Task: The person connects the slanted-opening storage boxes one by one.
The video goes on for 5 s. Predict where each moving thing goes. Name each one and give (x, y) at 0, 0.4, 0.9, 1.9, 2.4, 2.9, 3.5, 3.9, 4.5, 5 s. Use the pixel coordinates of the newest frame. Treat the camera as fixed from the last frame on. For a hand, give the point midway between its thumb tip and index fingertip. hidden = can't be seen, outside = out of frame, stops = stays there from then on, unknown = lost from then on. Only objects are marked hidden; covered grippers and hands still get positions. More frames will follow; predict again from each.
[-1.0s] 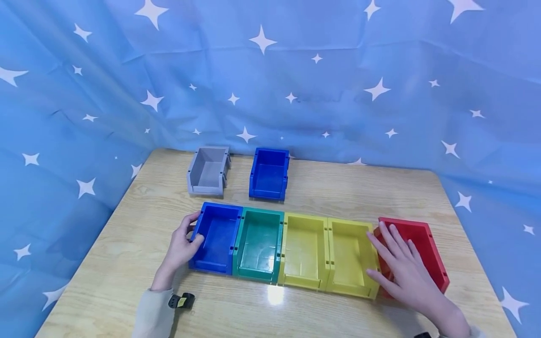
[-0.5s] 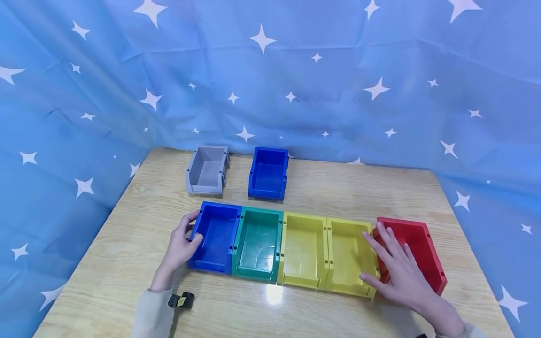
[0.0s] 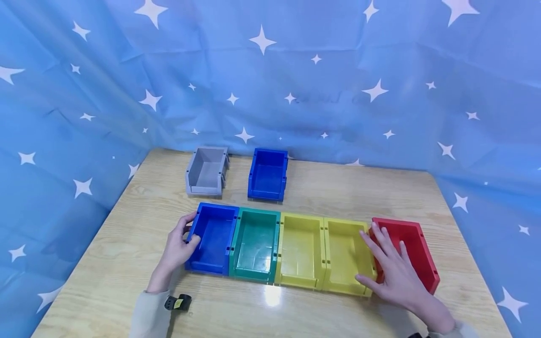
red storage box: (405, 255) (405, 254) (400, 254) (403, 261) (402, 265) (397, 268) stops
right hand: (366, 255) (364, 256) (363, 256) (362, 258) (375, 241) (359, 237) (365, 225) (365, 198) (327, 177) (302, 174)

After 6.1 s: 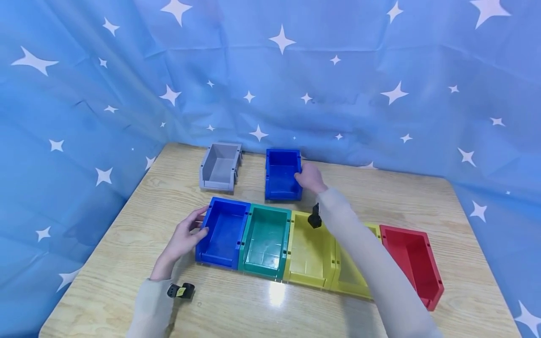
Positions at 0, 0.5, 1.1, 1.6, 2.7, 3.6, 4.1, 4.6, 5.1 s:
red storage box: (411, 266) (411, 266) (411, 266) (411, 266) (414, 270) (387, 259) (371, 254) (361, 250) (358, 249)
blue storage box: (283, 174) (300, 168) (327, 166) (352, 169) (417, 203) (436, 225) (441, 239) (427, 247) (422, 252)
connected blue, green and yellow storage boxes: (288, 246) (288, 246) (288, 246) (288, 246) (285, 245) (265, 241) (252, 236) (245, 233) (244, 232)
left hand: (214, 218) (213, 218) (214, 219) (214, 219) (212, 218) (191, 216) (180, 213) (175, 209) (175, 208)
right hand: (306, 176) (325, 168) (353, 167) (379, 169) (450, 205) (471, 230) (476, 244) (461, 252) (456, 260)

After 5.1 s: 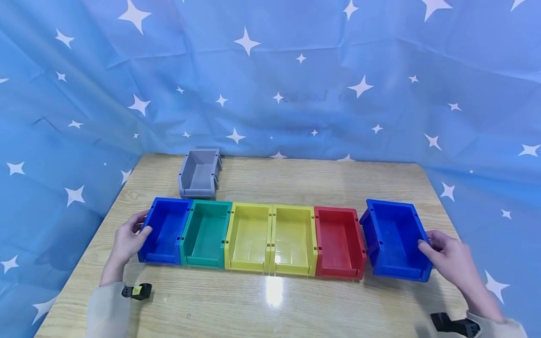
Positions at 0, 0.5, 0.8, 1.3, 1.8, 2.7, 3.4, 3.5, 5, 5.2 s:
right hand: (428, 241) (426, 237) (426, 237) (424, 236) (424, 234) (422, 235) (384, 220) (377, 222) (352, 233) (352, 226)

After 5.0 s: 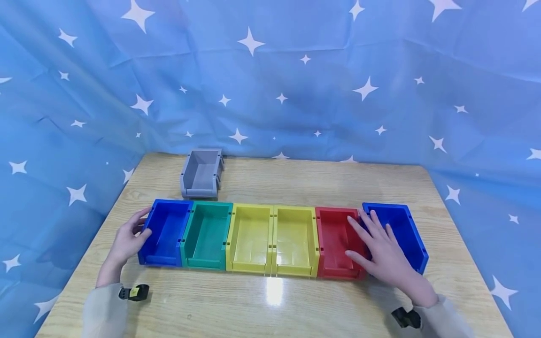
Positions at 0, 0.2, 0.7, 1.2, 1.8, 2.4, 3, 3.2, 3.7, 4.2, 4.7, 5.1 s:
right hand: (355, 236) (355, 229) (348, 227) (345, 228) (345, 231) (344, 231) (345, 231) (351, 225) (359, 196) (332, 181) (317, 173) (301, 163)

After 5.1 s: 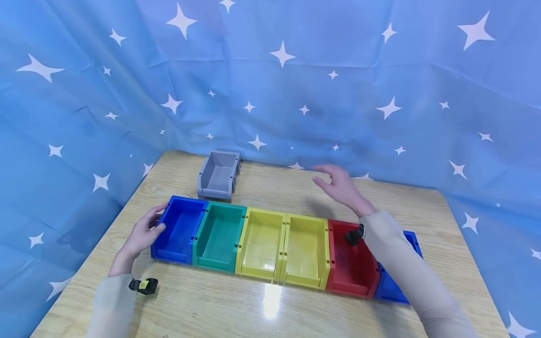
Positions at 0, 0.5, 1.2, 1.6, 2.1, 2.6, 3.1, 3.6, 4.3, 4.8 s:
gray storage box: (219, 175) (219, 175) (219, 175) (219, 175) (218, 174) (218, 174) (221, 176) (224, 178) (240, 160) (265, 156)
right hand: (319, 173) (297, 163) (258, 158) (245, 163) (235, 170) (234, 171) (240, 172) (244, 172) (261, 158) (289, 154)

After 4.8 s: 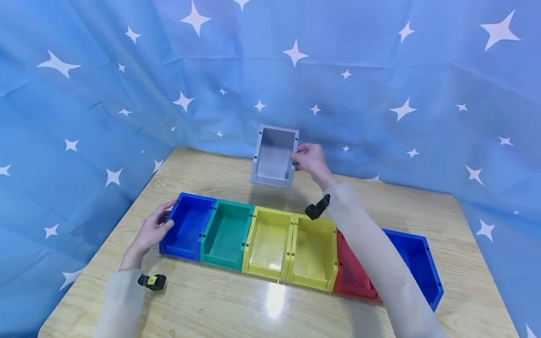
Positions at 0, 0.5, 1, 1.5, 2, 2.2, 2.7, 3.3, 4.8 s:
gray storage box: (275, 156) (300, 161) (334, 169) (384, 192) (448, 235) (476, 254) (493, 274) (485, 276) (478, 275)
right hand: (299, 154) (325, 158) (363, 166) (417, 190) unknown

